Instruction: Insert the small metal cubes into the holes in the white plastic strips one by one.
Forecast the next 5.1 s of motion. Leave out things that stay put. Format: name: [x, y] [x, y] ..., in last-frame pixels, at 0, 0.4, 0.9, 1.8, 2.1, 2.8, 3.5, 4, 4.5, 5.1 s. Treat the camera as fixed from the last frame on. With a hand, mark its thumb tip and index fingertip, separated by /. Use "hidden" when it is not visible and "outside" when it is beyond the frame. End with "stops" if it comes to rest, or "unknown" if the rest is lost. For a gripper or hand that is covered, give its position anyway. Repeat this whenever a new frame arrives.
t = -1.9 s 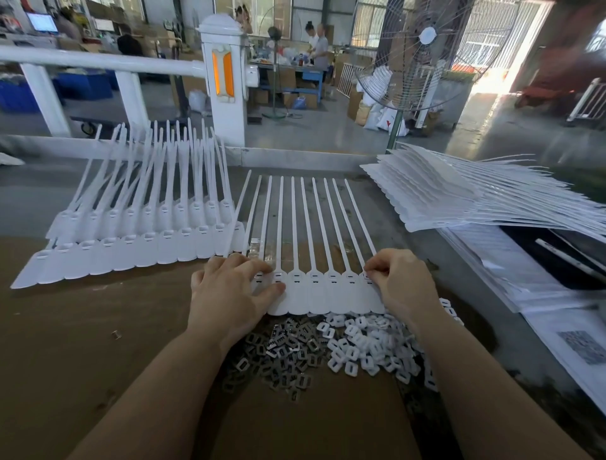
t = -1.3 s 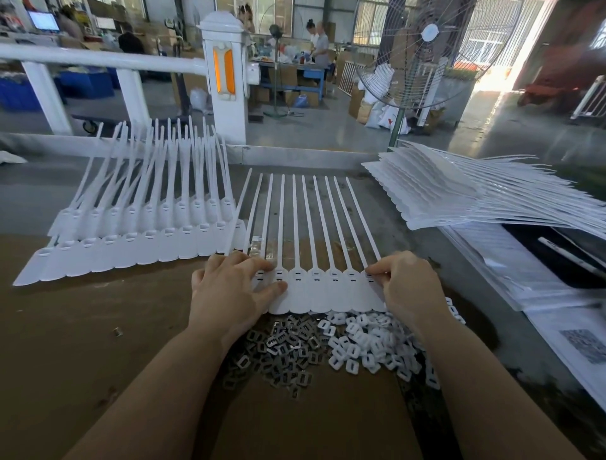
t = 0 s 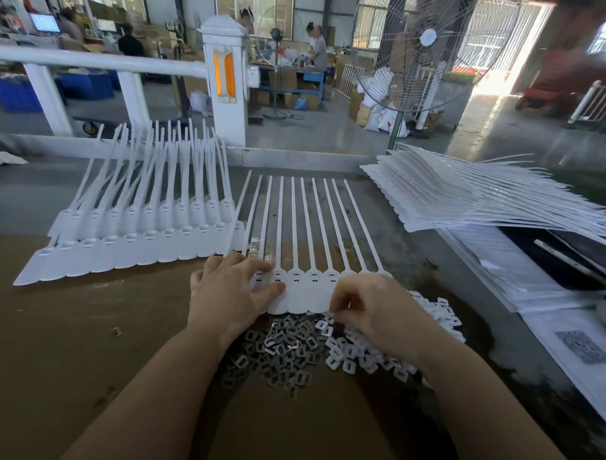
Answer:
small white plastic cube: [330, 317] [371, 271] [385, 270] [382, 272] [381, 273] [381, 276] hidden hidden hidden hidden
left hand: [283, 275]/[272, 256] [283, 276]/[271, 257] [282, 277]/[271, 257] [282, 277]/[271, 257] [283, 277]/[272, 256] [282, 276]/[272, 257] [283, 278]/[271, 257] [270, 267]/[271, 259] [260, 262]/[263, 257] [218, 245]/[212, 225]
right hand: [331, 312]/[328, 313] [374, 272]/[368, 264] [388, 266]/[383, 263] [386, 267]/[379, 266] [387, 265]/[378, 266] [397, 273]/[380, 271] [408, 277]/[377, 272] [369, 267]/[344, 259] [354, 284]/[337, 276] [352, 289]/[335, 281]

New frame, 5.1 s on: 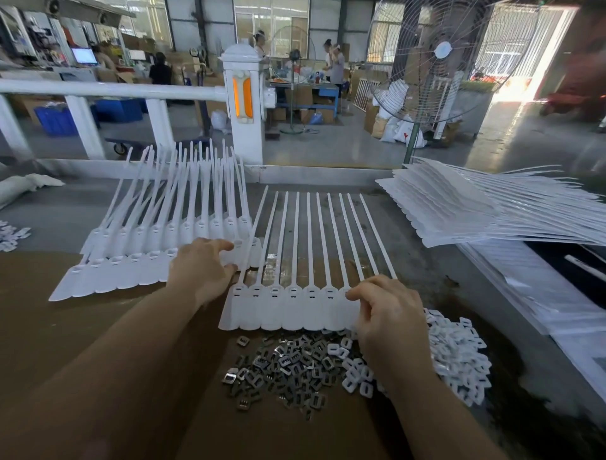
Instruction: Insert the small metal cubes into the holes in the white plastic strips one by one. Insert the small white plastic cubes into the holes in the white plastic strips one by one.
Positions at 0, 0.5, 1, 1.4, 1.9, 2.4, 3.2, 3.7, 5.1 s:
white plastic strip sheet: [320, 281] [320, 281] [320, 281] [320, 281] [320, 281] [317, 277] [315, 284] [331, 267] [331, 267]
white plastic strip sheet: [168, 247] [167, 247] [168, 246] [167, 245] [166, 245] [164, 241] [163, 239] [192, 238] [275, 286]
left hand: [236, 262]/[230, 242] [240, 268]/[230, 237] [240, 267]/[231, 238] [240, 266]/[232, 238] [238, 264]/[233, 239] [202, 263]/[227, 222] [183, 252]/[208, 204] [239, 236]/[268, 196] [335, 269]/[343, 260]
right hand: [368, 307]/[351, 299] [358, 320]/[348, 306] [351, 319]/[344, 315] [351, 320]/[344, 317] [353, 319]/[346, 320] [354, 321]/[347, 322] [353, 324]/[348, 326] [357, 322]/[351, 327] [387, 308]/[374, 302]

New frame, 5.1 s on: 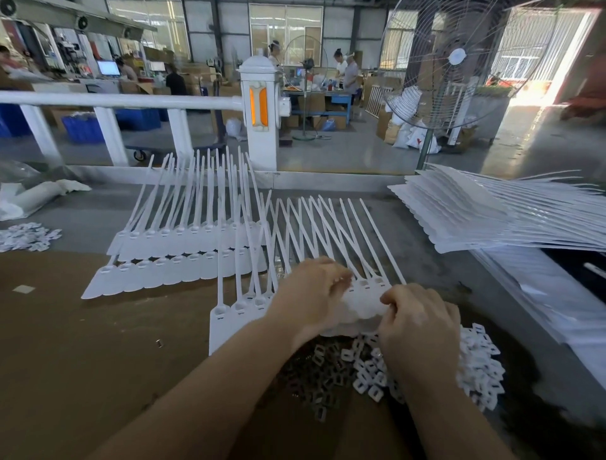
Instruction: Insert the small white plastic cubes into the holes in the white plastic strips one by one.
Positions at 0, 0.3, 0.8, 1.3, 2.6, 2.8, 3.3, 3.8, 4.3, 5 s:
white plastic strip sheet: [289, 286] [294, 284] [294, 285] [298, 273] [318, 283] [318, 283] [321, 284] stops
left hand: [346, 273]/[354, 264] [260, 267]/[251, 244] [232, 272]/[233, 251] [225, 252]/[241, 224] [249, 274]/[255, 241] [247, 269]/[251, 241] [253, 264]/[257, 245] [255, 269]/[255, 250] [255, 276]/[262, 253] [325, 346]/[334, 342]
right hand: [398, 312]/[386, 305] [378, 312]/[374, 309] [386, 301]/[386, 291] [406, 295]/[400, 280] [418, 310]/[413, 314] [418, 312]/[412, 316] [414, 308]/[415, 316] [403, 303]/[405, 298] [410, 301]/[412, 306] [346, 313]/[343, 312]

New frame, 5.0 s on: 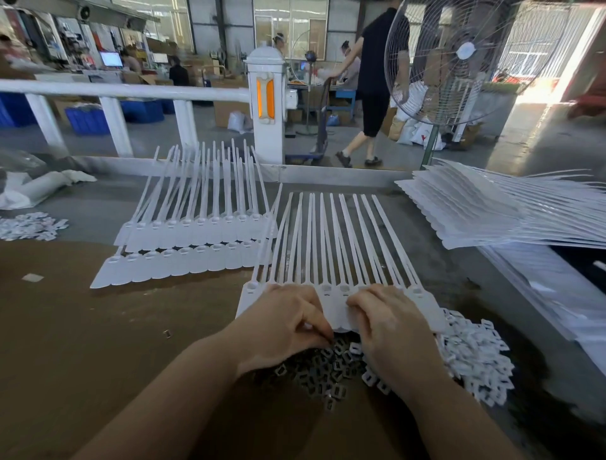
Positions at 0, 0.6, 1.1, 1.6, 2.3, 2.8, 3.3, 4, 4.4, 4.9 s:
small metal cube: [332, 342] [334, 330] [284, 299] [287, 304] [257, 273] [254, 281] stops
left hand: [334, 339]/[343, 335] [333, 323]/[340, 327] [278, 275]/[280, 274] [292, 307]/[294, 299] [253, 267]/[261, 264] [251, 278]/[256, 272] [254, 280]/[254, 276] [251, 279]/[259, 276] [255, 280]/[257, 276] [253, 280]/[254, 275]

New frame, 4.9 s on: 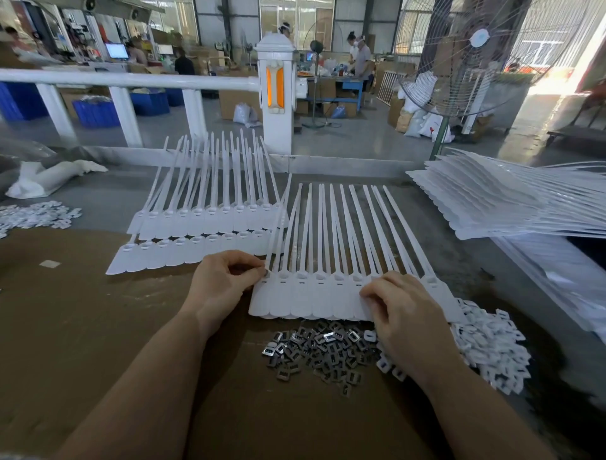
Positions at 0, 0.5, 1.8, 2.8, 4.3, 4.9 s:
left hand: [264, 268]/[266, 263] [267, 264]/[268, 263] [257, 266]/[266, 262] [265, 264]/[266, 265] [247, 271]/[266, 270] [273, 270]/[277, 268]
right hand: [371, 300]/[366, 301] [372, 301]/[366, 302] [372, 301]/[367, 302] [373, 301]/[367, 302] [372, 301]/[366, 301] [343, 307]/[342, 306]

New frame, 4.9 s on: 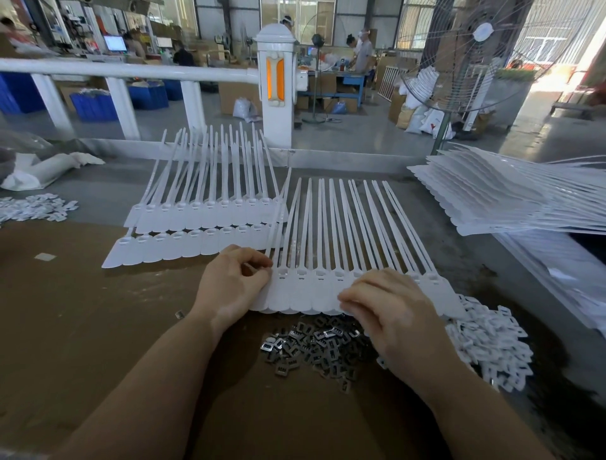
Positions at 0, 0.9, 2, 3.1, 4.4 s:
small metal cube: hidden [334, 301] [320, 289] [281, 268] [284, 271]
left hand: [271, 265]/[275, 263] [331, 299]/[337, 291] [315, 287]/[324, 285] [276, 259]/[279, 259] [288, 262]/[284, 263]
right hand: [343, 303]/[341, 302] [338, 300]/[336, 301] [334, 315]/[328, 316] [344, 301]/[342, 302] [344, 303]/[342, 305]

